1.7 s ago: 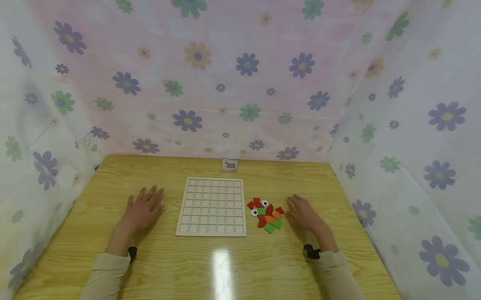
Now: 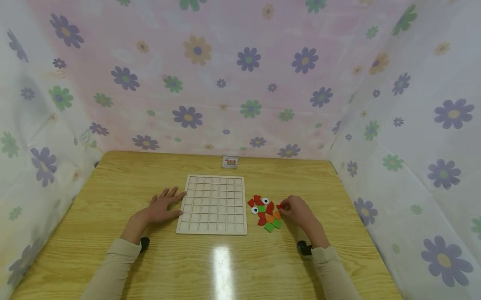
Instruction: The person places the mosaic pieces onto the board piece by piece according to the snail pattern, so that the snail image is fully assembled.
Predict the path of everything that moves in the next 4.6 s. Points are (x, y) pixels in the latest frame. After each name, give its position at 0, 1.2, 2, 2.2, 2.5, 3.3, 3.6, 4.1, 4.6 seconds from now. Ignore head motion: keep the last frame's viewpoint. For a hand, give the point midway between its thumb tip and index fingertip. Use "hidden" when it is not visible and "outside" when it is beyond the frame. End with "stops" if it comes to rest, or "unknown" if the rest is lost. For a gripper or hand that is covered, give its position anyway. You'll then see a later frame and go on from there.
red quarter-circle mosaic piece: (279, 207) (286, 202) (278, 201) (274, 202) (268, 200) (250, 196) (243, 195) (239, 193) (234, 192)
right hand: (285, 211) (293, 206) (285, 201) (281, 202) (274, 201) (255, 197) (248, 196) (245, 194) (239, 192)

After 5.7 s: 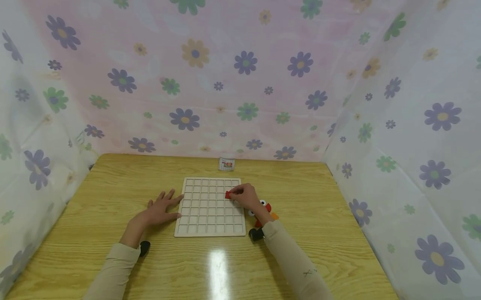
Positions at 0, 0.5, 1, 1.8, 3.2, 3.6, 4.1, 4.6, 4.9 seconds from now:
right hand: (233, 195) (233, 196) (233, 195) (262, 207) (274, 208) stops

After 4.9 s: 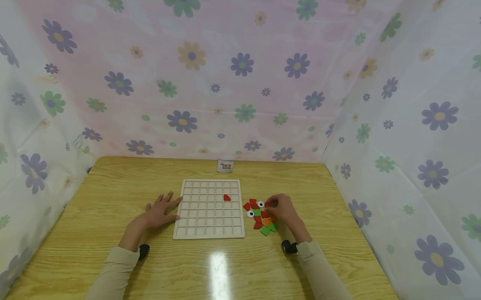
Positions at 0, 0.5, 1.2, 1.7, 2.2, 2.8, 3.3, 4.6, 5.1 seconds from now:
red quarter-circle mosaic piece: (268, 205) (269, 205) (266, 206) (262, 206) (259, 206) (255, 205) (250, 205) (235, 206) (230, 205)
right hand: (270, 208) (273, 206) (272, 206) (269, 206) (266, 206) (261, 204) (256, 205) (240, 205) (235, 205)

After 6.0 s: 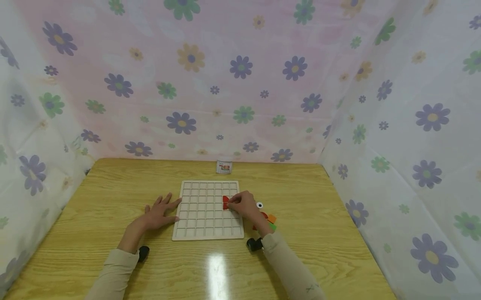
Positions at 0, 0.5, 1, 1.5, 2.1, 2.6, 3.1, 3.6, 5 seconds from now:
right hand: (231, 205) (231, 205) (231, 205) (230, 206) (242, 201) (261, 208) (267, 209) (270, 213) (270, 223)

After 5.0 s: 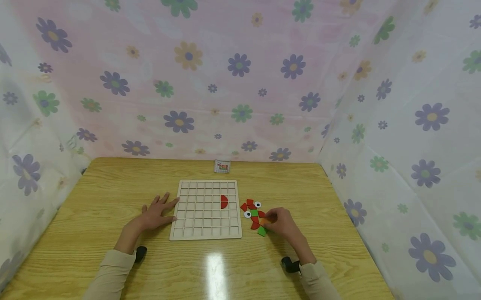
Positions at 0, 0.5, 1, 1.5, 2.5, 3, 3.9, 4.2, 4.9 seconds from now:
orange square mosaic piece: (262, 222) (262, 222) (261, 221) (260, 220) (256, 214) (250, 210) (237, 205) (235, 201) (230, 200)
right hand: (268, 223) (267, 223) (266, 224) (264, 223) (261, 214) (256, 210) (243, 204) (240, 201) (237, 198)

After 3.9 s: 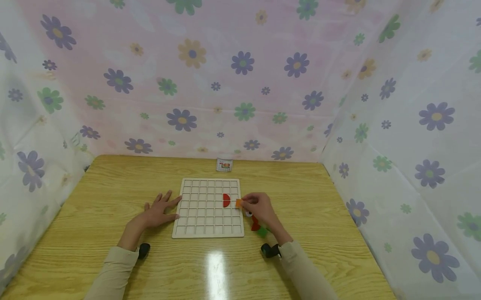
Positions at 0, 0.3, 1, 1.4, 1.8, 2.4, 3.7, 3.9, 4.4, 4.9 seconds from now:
orange square mosaic piece: (239, 203) (237, 200) (233, 198) (231, 197) (226, 195) (220, 195) stops
right hand: (245, 202) (242, 200) (239, 197) (236, 196) (231, 194) (226, 192) stops

